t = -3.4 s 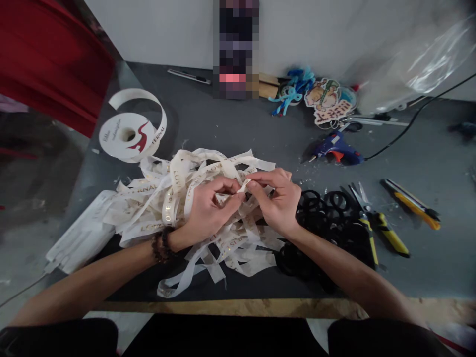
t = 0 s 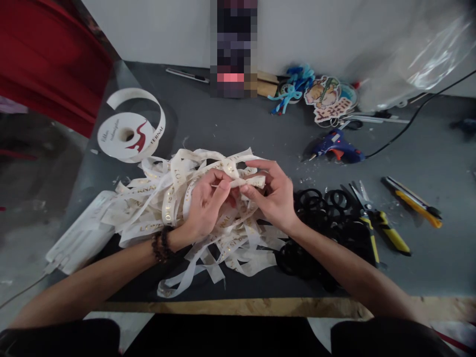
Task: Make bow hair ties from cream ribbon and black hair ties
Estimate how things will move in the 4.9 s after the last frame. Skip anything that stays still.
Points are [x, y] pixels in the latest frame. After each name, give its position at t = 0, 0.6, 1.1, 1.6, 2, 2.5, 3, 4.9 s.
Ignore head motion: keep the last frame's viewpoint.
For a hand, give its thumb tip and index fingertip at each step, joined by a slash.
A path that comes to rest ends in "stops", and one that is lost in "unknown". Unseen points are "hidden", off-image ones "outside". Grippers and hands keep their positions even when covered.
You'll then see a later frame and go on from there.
right hand: [240, 188]/[248, 166] [243, 185]/[251, 170] [247, 181]/[256, 166] [245, 185]/[255, 164] [245, 187]/[252, 168] [246, 184]/[250, 170] [240, 188]/[247, 176] [245, 186]/[242, 184]

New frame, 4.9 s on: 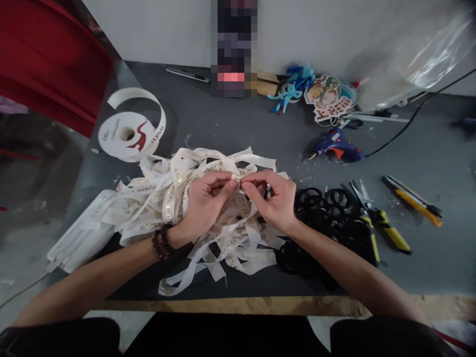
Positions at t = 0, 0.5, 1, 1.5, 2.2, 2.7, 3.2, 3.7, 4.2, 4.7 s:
right hand: [245, 185]/[242, 183] [244, 183]/[242, 180] [245, 182]/[246, 182] [243, 185]/[249, 190] [246, 182]/[244, 185] [243, 186]/[244, 185] [246, 179]/[251, 180] [244, 181]/[251, 169] [242, 183]/[257, 152] [241, 186]/[253, 154]

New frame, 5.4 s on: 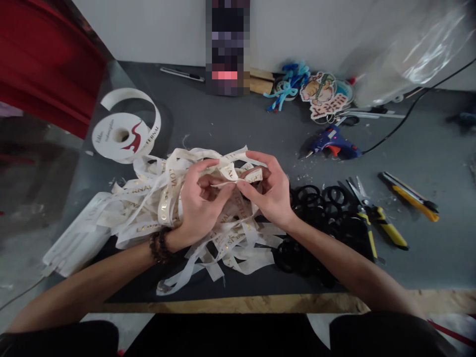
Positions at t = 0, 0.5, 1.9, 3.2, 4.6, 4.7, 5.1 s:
cream ribbon bow: [237, 178] [243, 179] [238, 180] [249, 170] [237, 178] stops
left hand: [238, 187]/[220, 162] [238, 186]/[232, 186] [212, 172]/[232, 169] unknown
right hand: [238, 184]/[247, 156] [243, 181]/[256, 156] [247, 185]/[241, 168] [251, 173]/[255, 172] [241, 183]/[249, 153] stops

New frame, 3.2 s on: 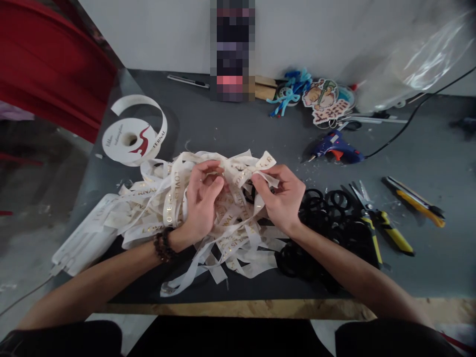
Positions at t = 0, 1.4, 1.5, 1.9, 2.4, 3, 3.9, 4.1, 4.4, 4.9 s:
cream ribbon bow: [252, 174] [241, 182] stops
right hand: [255, 176]/[258, 175] [245, 186]/[253, 157] [244, 186]/[254, 155] [242, 188]/[253, 158] [243, 188]/[253, 159] [252, 182]/[260, 163] [250, 186]/[250, 175] [248, 186]/[249, 176] [248, 184]/[244, 176] [252, 184]/[242, 179]

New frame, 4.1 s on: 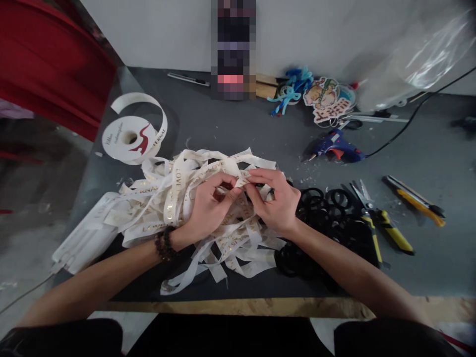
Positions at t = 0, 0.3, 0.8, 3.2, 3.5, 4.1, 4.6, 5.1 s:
blue hot glue gun: [335, 145] [335, 145] [335, 145] [335, 145] [335, 145] [332, 143] [340, 138] [322, 119]

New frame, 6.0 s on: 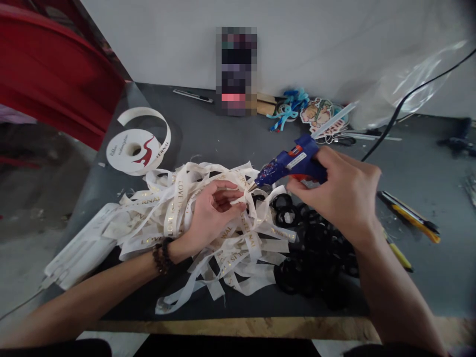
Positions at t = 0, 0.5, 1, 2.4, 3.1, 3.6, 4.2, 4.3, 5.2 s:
blue hot glue gun: [293, 162] [292, 163] [310, 155] [289, 163] [285, 164] [286, 162] [307, 154] [311, 148] [311, 163]
left hand: [247, 205]/[235, 189] [246, 204]/[234, 188] [238, 195]/[232, 186] [241, 199]/[233, 190] stops
right hand: [296, 173]/[305, 174] [296, 175]/[301, 174] [301, 171]/[311, 165] [293, 174]/[299, 175] [294, 174]/[305, 181] [296, 173]/[311, 181] [301, 168]/[323, 173] [303, 164]/[323, 166] [309, 171]/[330, 167]

